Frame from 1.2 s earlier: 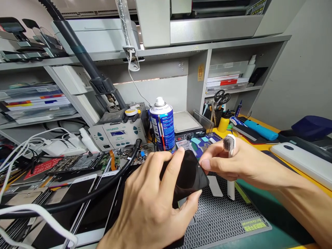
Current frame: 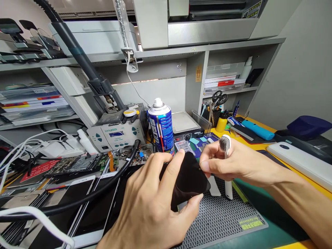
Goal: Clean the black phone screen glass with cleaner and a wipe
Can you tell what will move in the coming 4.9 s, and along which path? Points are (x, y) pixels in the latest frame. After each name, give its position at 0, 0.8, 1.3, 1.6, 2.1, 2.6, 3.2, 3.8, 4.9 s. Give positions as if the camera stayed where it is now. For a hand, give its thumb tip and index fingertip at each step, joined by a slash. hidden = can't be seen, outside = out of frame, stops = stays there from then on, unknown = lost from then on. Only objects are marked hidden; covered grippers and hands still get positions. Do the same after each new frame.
black phone screen glass: (184, 178) (184, 178) (184, 179) (184, 181) (184, 181) (184, 181) (184, 177) (187, 177) (178, 143)
white and gray toothbrush: (227, 167) (227, 167) (228, 167) (227, 168) (228, 168) (232, 167) (229, 166) (230, 164) (244, 157)
left hand: (188, 189)/(184, 154) (190, 188)/(185, 153) (189, 189)/(186, 155) (189, 191)/(185, 156) (191, 192)/(187, 156) (191, 191)/(186, 156) (192, 188)/(181, 156) (190, 189)/(186, 157) (163, 113)/(194, 116)
right hand: (209, 172)/(208, 174) (210, 170)/(208, 174) (200, 163)/(205, 168) (199, 164)/(206, 171) (199, 163)/(205, 169) (201, 152)/(207, 165) (200, 163)/(200, 166) (199, 151)/(203, 165) (211, 154)/(217, 165)

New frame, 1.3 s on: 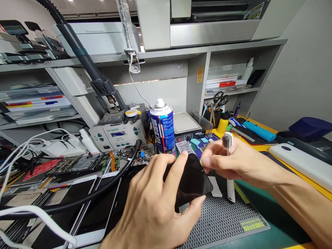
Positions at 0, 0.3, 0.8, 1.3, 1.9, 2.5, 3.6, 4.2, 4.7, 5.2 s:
black phone screen glass: (186, 180) (186, 181) (186, 182) (186, 182) (186, 178) (188, 178) (178, 144) (174, 149) (173, 150) (170, 147)
white and gray toothbrush: (230, 168) (227, 170) (225, 170) (230, 168) (226, 162) (242, 156) hidden hidden hidden hidden
left hand: (191, 190)/(188, 156) (191, 192)/(187, 157) (193, 193)/(189, 156) (193, 192)/(188, 156) (194, 189)/(183, 157) (192, 189)/(188, 158) (167, 114)/(197, 116) (163, 118)/(191, 120) (159, 123)/(188, 120) (157, 121)/(186, 121)
right hand: (202, 164)/(207, 169) (201, 165)/(208, 172) (201, 163)/(207, 170) (203, 152)/(209, 166) (202, 163)/(202, 166) (201, 151)/(205, 165) (214, 155)/(220, 166) (209, 153)/(210, 174) (212, 153)/(222, 174) (215, 146)/(209, 150)

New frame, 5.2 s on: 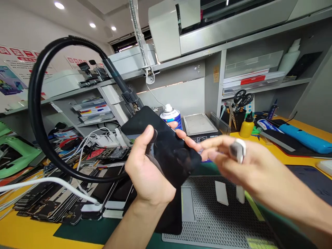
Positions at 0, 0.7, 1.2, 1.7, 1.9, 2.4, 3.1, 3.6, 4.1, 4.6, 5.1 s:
black phone screen glass: (162, 145) (165, 140) (169, 142) (177, 148) (186, 179) (223, 204) (229, 212) stops
white and gray toothbrush: (240, 172) (220, 172) (218, 180) stops
small white wipe: (222, 193) (222, 193) (222, 194) (223, 197) (219, 179) (218, 145) (216, 147) (204, 161) (199, 162) (198, 162) (198, 156)
left hand: (151, 125)/(176, 125) (158, 127)/(184, 129) (163, 126)/(184, 128) (174, 137)/(192, 133) (185, 170)/(202, 163) (227, 205)/(228, 194) (240, 233)/outside (205, 168)/(200, 152) (198, 163)/(196, 157) (196, 158)/(195, 162) (197, 154)/(195, 156)
right hand: (209, 149)/(207, 152) (217, 170)/(211, 169) (227, 202)/(217, 188) (226, 203)/(224, 197) (226, 183)/(227, 179) (219, 140)/(218, 141) (218, 149)/(213, 143) (202, 155)/(203, 164) (200, 161)/(202, 170) (199, 164)/(199, 166) (196, 156)/(195, 158)

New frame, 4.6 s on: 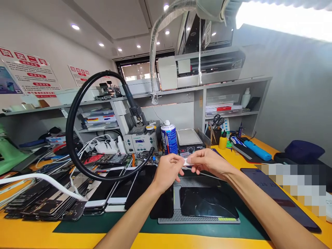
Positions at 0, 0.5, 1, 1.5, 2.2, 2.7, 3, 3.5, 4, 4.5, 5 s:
small white wipe: (187, 162) (187, 158) (183, 152) (175, 123) (171, 123) stops
left hand: (185, 159)/(185, 162) (186, 156)/(185, 159) (177, 153)/(179, 150) (171, 129)/(168, 121) stops
right hand: (187, 161)/(187, 164) (185, 157)/(185, 160) (185, 151)/(186, 155) (171, 120)/(172, 120) (168, 122)/(171, 121) stops

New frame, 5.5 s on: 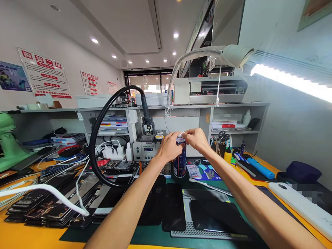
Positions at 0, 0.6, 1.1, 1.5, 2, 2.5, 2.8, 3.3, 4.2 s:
small white wipe: (183, 134) (187, 135) (208, 157) (242, 206) (235, 209) (231, 203) (241, 220) (235, 210) (227, 201)
left hand: (185, 141)/(182, 134) (185, 141)/(182, 134) (184, 148)/(179, 133) (225, 231)/(230, 224) (225, 229)/(232, 223) (227, 233)/(231, 225) (223, 230)/(232, 225) (223, 221)/(227, 222) (217, 222)/(215, 227)
right hand: (181, 134)/(183, 133) (184, 133)/(183, 132) (208, 155)/(206, 160) (240, 205)/(244, 212) (238, 209)/(237, 214) (244, 210)/(233, 209) (258, 228)/(236, 220) (246, 213)/(233, 213) (236, 206)/(229, 210)

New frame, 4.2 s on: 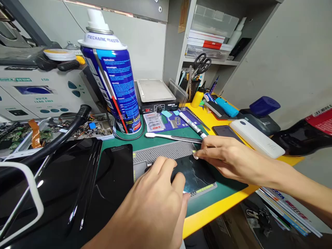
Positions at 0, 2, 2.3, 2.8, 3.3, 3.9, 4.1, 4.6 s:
small white wipe: (196, 155) hidden (208, 177) (211, 179) (200, 176) (206, 180) (179, 190) (173, 194)
left hand: (183, 193)/(179, 194) (177, 194)/(178, 192) (174, 194)/(180, 185) (174, 193)/(179, 183) (172, 196)/(179, 186) (160, 201)/(170, 189) (156, 202)/(167, 185) (152, 204)/(163, 185)

